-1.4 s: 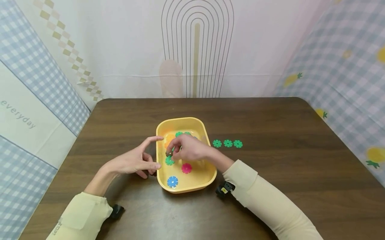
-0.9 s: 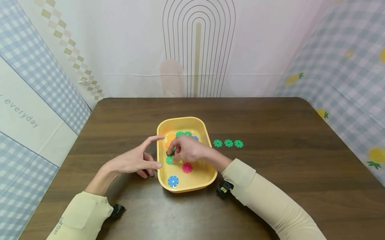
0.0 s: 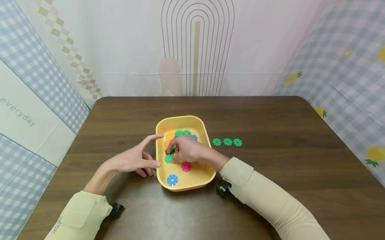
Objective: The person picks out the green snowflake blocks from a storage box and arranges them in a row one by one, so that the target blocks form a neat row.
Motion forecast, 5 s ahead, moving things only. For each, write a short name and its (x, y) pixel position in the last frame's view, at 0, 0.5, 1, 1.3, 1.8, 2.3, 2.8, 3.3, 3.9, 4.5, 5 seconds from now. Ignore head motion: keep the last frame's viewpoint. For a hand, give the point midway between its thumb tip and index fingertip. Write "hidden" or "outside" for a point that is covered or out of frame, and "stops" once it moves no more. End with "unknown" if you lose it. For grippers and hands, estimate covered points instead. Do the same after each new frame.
green snowflake block: (170, 159) (169, 160) (169, 162) (168, 161) (168, 158) (174, 145) (179, 142) (186, 140) (204, 137) (216, 137) (227, 135)
right hand: (172, 158) (172, 159) (172, 161) (171, 161) (170, 157) (177, 145) (181, 141) (189, 139) (208, 136) (219, 137) (230, 135)

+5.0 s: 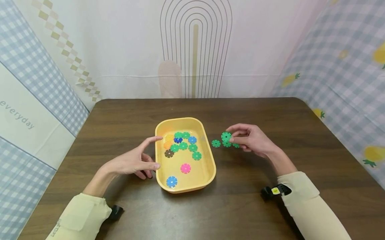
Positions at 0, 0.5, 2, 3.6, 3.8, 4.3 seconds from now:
green snowflake block: (226, 137) (239, 136) (247, 141) stops
right hand: (229, 136) (241, 136) (250, 140) (246, 132) (235, 130) (211, 136)

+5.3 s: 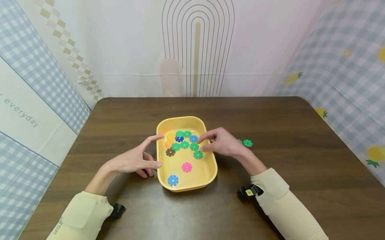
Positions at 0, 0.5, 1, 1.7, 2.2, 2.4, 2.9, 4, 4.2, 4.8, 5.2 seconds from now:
green snowflake block: (198, 155) (198, 155) (198, 155) (197, 155) (198, 154) (199, 155) (199, 154) (204, 137) (207, 134) (214, 133) (219, 132)
right hand: (201, 146) (198, 152) (199, 154) (200, 156) (202, 156) (202, 154) (203, 152) (209, 138) (212, 135) (219, 132) (222, 131)

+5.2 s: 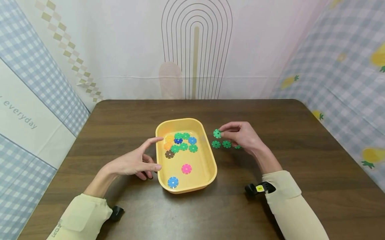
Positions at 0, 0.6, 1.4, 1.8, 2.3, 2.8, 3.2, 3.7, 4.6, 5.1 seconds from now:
green snowflake block: (217, 134) (230, 133) (252, 136) (255, 138) (256, 143) stops
right hand: (221, 133) (234, 134) (256, 136) (259, 138) (259, 142) (258, 143) (258, 144) (258, 139) (210, 131) (192, 138)

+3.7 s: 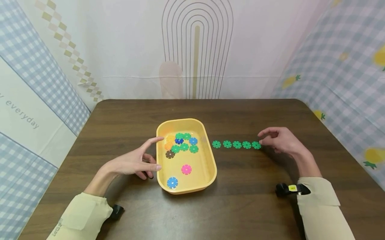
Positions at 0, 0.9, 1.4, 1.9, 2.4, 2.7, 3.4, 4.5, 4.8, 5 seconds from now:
right hand: (259, 139) (211, 132) (193, 138) (183, 143) (178, 146) (178, 148) (177, 149) (175, 149) stops

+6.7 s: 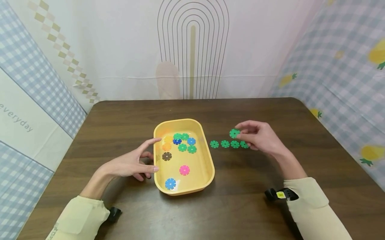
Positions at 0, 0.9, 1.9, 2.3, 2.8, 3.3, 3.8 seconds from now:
green snowflake block: (235, 133) (264, 137) (263, 143) stops
right hand: (237, 133) (266, 136) (267, 142) (267, 142) (267, 142) (250, 131) (209, 136)

